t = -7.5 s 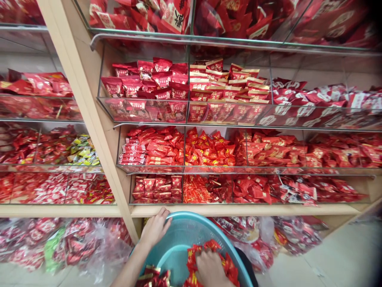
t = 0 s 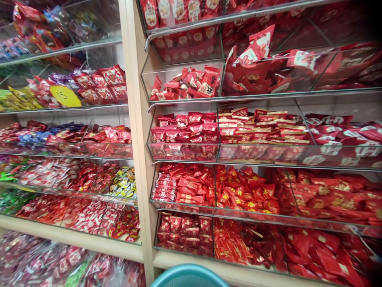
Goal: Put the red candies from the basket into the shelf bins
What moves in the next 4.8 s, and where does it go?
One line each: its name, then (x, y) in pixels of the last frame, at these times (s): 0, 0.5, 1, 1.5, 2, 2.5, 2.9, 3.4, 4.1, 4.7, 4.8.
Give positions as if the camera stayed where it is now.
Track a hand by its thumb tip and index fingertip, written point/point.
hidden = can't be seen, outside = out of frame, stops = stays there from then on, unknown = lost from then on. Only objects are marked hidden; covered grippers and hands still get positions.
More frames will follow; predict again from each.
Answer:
red wrapped candy: hidden hidden hidden hidden hidden (205, 179) (202, 232) outside outside hidden hidden

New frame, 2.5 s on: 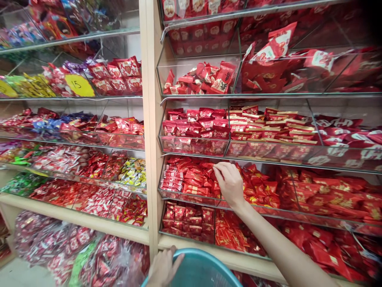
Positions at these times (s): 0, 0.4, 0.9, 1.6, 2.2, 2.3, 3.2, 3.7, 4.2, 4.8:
red wrapped candy: (215, 171) (212, 215) outside outside hidden hidden hidden outside stops
right hand: (216, 170)/(213, 166) (229, 225)/(225, 218) outside outside outside outside unknown

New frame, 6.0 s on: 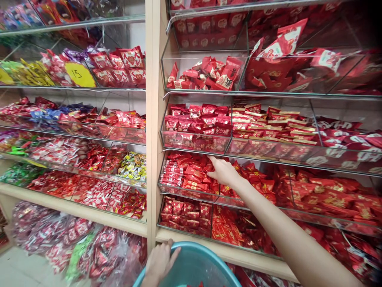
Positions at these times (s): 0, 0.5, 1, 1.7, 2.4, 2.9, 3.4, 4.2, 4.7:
red wrapped candy: hidden hidden (212, 165) (202, 234) outside hidden hidden outside outside
right hand: (209, 172)/(208, 156) (209, 173)/(206, 156) (211, 172)/(209, 156) (206, 246)/(197, 218) outside/(176, 280) outside outside/(176, 285) (217, 176)/(216, 178) (226, 172)/(225, 175)

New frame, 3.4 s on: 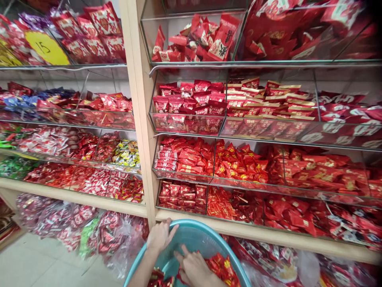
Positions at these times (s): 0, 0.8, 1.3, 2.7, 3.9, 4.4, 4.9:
red wrapped candy: hidden (210, 159) (211, 154) hidden (174, 265) stops
right hand: (184, 275)/(175, 254) (210, 158)/(209, 161) (218, 153)/(218, 157) (180, 267)/(175, 268) (213, 162)/(209, 161) (209, 157)/(208, 157) (210, 154)/(209, 155)

